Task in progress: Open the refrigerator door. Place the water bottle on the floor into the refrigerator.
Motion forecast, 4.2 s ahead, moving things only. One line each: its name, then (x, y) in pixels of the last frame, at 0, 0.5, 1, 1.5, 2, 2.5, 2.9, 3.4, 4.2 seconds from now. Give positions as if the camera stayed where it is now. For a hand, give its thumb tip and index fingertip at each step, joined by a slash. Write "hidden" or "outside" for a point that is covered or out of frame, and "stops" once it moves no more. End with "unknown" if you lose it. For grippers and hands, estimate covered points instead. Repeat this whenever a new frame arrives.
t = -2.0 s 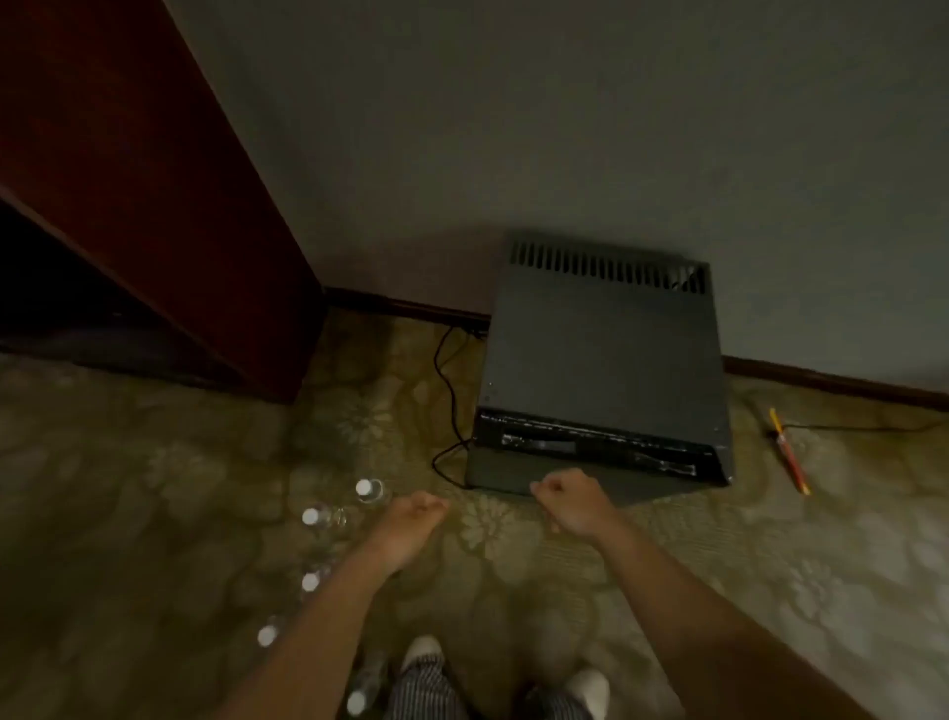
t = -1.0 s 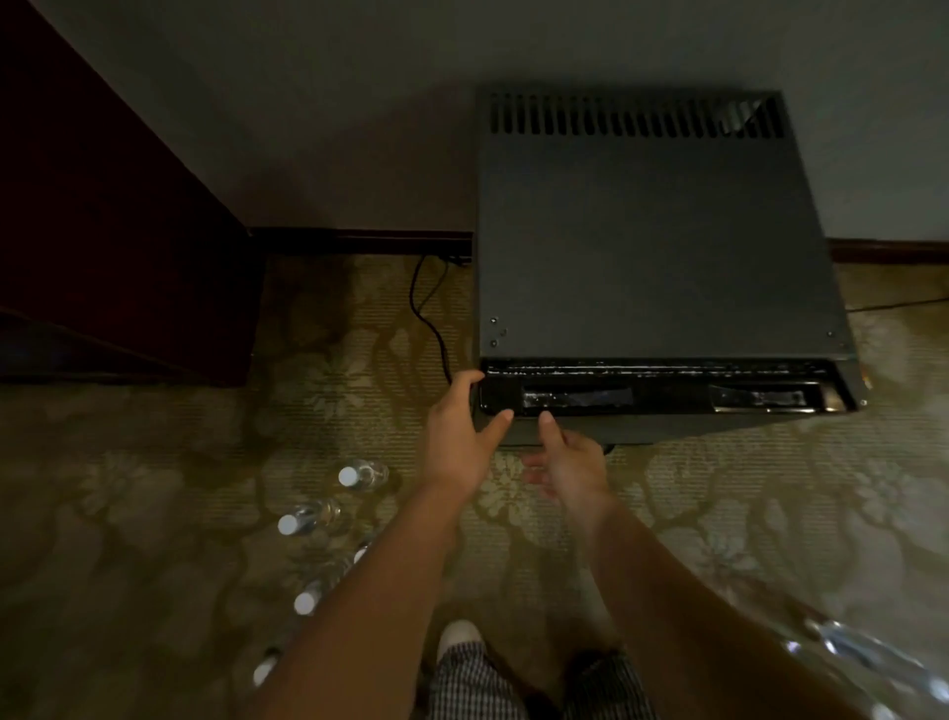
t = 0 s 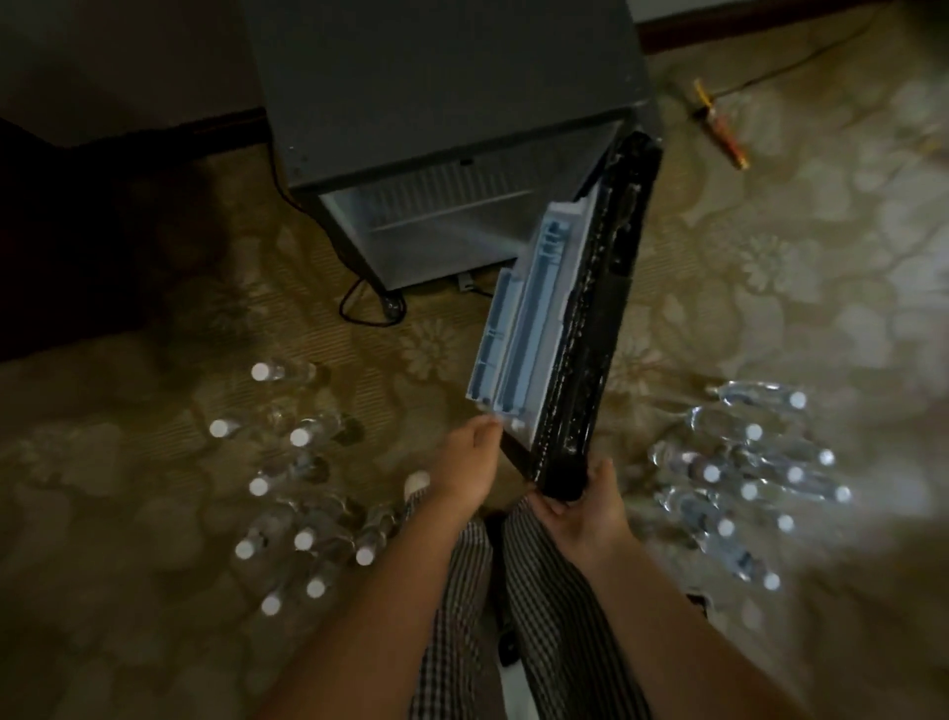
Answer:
black mini fridge door: (571, 327) (593, 333) (620, 310) (695, 252) stops
clear water bottle with white cap: (320, 430) (320, 430) (320, 430) (320, 430) (320, 430) (320, 430) (320, 430) (318, 431) (377, 371)
left hand: (492, 414)/(502, 412) (693, 368)/(676, 370) (818, 341)/(796, 342) (678, 356)/(674, 366) (368, 439)/(376, 451) (284, 463)/(294, 464) (326, 461)/(316, 453) (339, 432)/(304, 421) (402, 368)/(375, 349)
right hand: (600, 458)/(561, 459) (764, 466)/(715, 469) (915, 389)/(885, 386) (785, 388)/(745, 387) (447, 398)/(436, 403) (349, 412)/(355, 412) (325, 417)/(323, 408) (305, 434)/(291, 426) (343, 369)/(361, 360)

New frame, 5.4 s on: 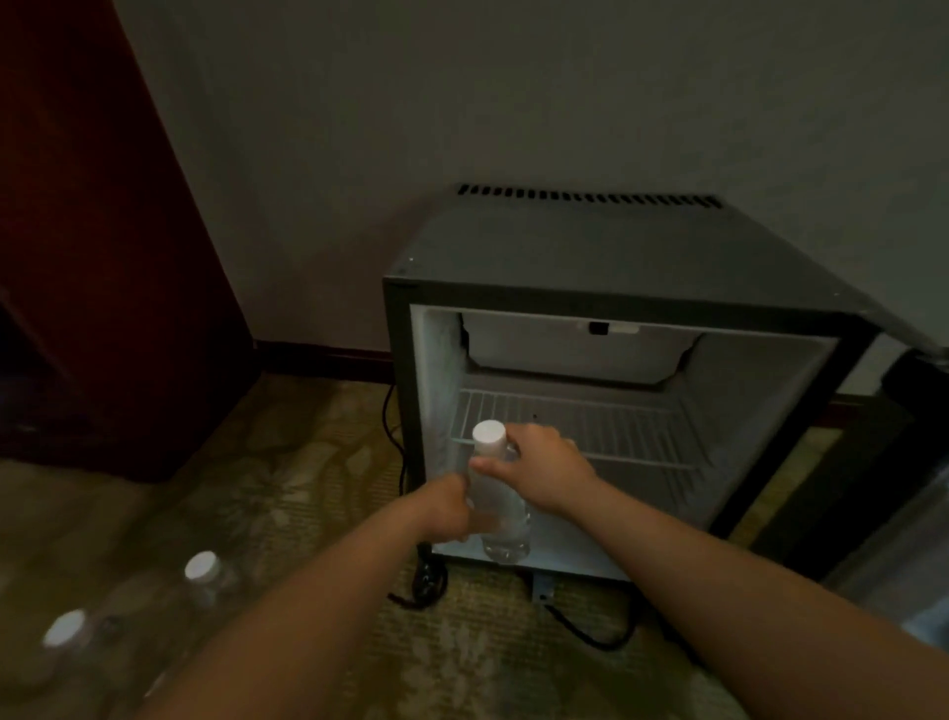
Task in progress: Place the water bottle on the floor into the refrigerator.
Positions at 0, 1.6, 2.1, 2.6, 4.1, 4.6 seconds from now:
clear water bottle with white cap: (500, 493) hidden (477, 424) stops
clear water bottle with white cap: (218, 597) (218, 597) (218, 597) (218, 597) (217, 641) (249, 618)

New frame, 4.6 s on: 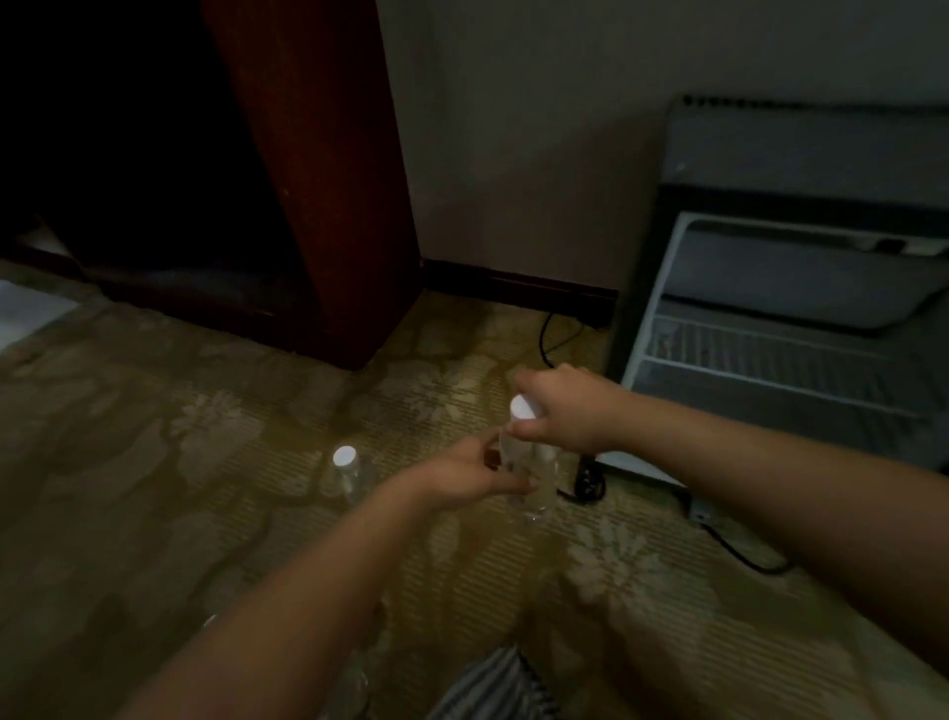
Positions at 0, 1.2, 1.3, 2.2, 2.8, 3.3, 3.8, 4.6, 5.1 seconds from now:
clear water bottle with white cap: (529, 460) (722, 454) (705, 448) (653, 379) stops
left hand: (536, 484)/(531, 438) (746, 475)/(721, 437) (722, 469)/(703, 435) (652, 413)/(631, 389) (639, 433)/(651, 442) (597, 431)/(593, 443) (379, 662)/(377, 637) outside outside
right hand: (499, 421)/(512, 401) (710, 422)/(718, 420) (694, 421)/(697, 415) (659, 361)/(671, 346) (662, 430)/(667, 433) (639, 414)/(632, 404) (408, 577)/(410, 543) outside outside

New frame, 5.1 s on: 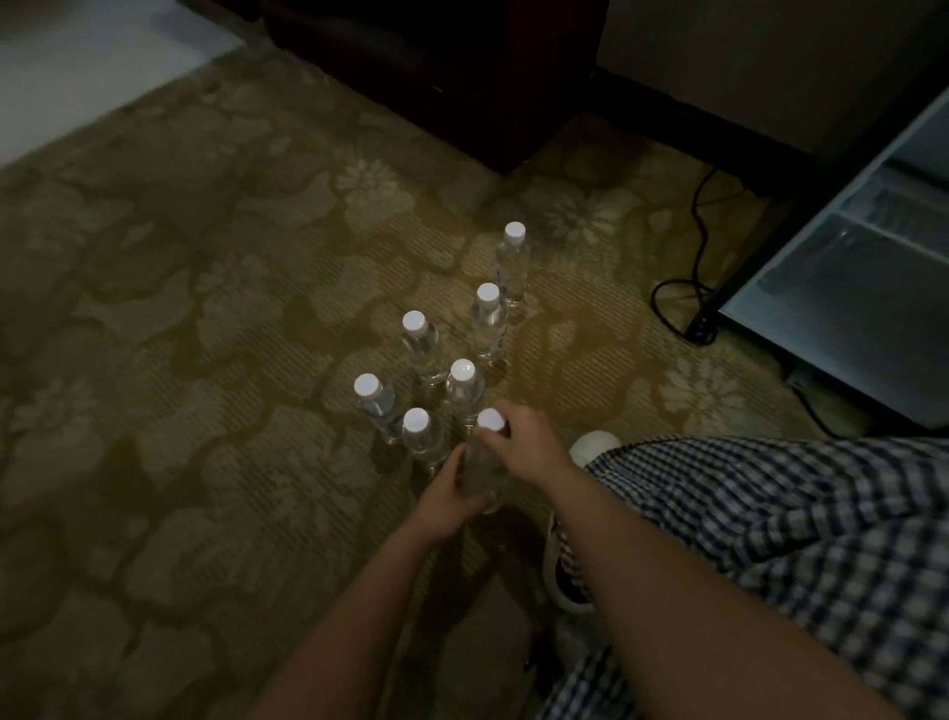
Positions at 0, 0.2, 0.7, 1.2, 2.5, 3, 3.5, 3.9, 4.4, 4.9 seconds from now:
clear water bottle with white cap: (485, 463) (492, 431) (653, 299) outside (859, 293) (875, 256) (873, 246) stops
left hand: (498, 494)/(482, 441) (506, 469)/(491, 422) (662, 338)/(623, 283) (936, 271)/(914, 211) (847, 310)/(835, 283) (841, 280)/(830, 275) (851, 265)/(841, 263) (835, 290)/(805, 304) (763, 247)/(733, 256) (495, 335)/(482, 328)
right hand: (477, 428)/(481, 423) (480, 383)/(490, 386) (641, 224)/(655, 231) outside (860, 287)/(869, 276) (874, 249)/(902, 232) (864, 261)/(897, 250) (838, 303)/(837, 295) (828, 245)/(813, 243) (519, 329)/(508, 311)

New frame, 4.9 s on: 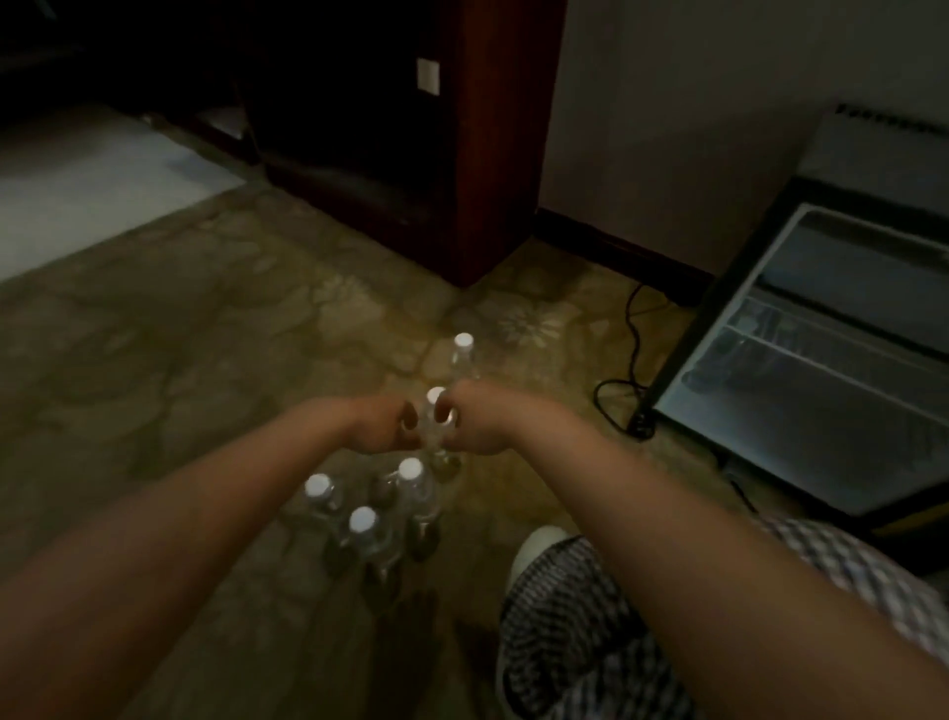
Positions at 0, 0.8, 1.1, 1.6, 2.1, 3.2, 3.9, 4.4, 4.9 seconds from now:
clear water bottle with white cap: (375, 540) (354, 542) (354, 555) (369, 533) (516, 419) (868, 369) (780, 391) (767, 367) (769, 361)
left hand: (425, 438)/(417, 431) (351, 583)/(346, 528) (363, 597)/(356, 544) (397, 559)/(388, 511) (532, 439)/(520, 390) (841, 398)/(842, 366) (755, 417)/(750, 404) (745, 396)/(735, 376) (746, 384)/(739, 380)
right hand: (439, 434)/(434, 418) (356, 552)/(351, 511) (352, 542)/(354, 520) (336, 491)/(343, 471) (481, 369)/(497, 358) (846, 346)/(851, 342) (765, 383)/(774, 379) (758, 359)/(774, 349) (744, 373)/(780, 360)

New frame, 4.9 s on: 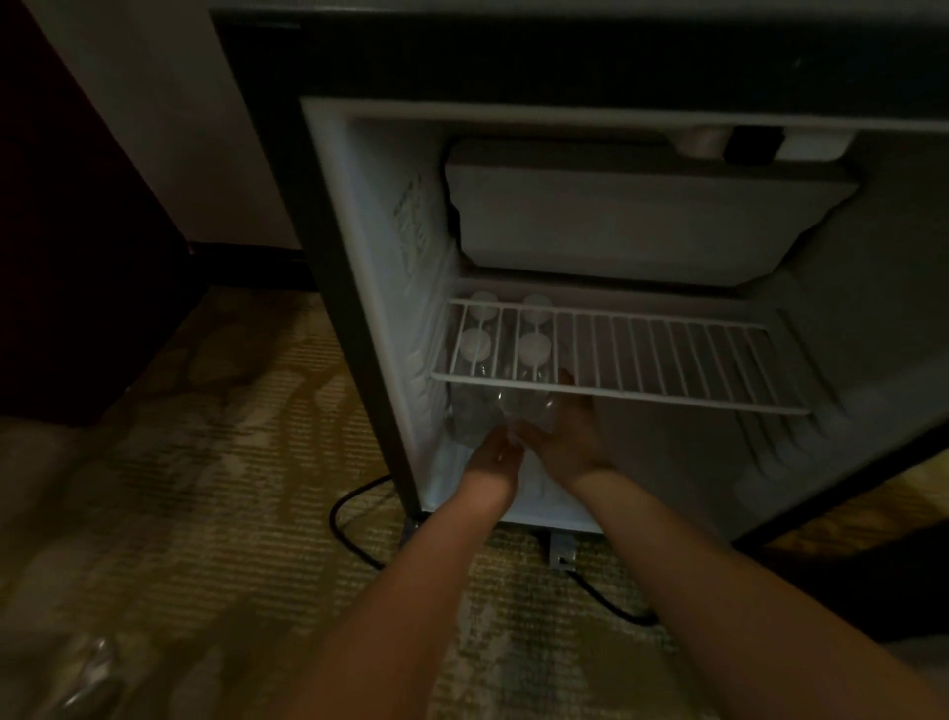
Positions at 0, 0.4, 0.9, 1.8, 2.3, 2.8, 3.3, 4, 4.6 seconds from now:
clear water bottle with white cap: outside outside outside outside outside outside outside hidden (653, 462)
left hand: (516, 439)/(513, 424) (475, 509)/(481, 526) outside outside outside outside unknown
right hand: (511, 417)/(552, 368) (504, 484)/(520, 462) outside outside outside unknown

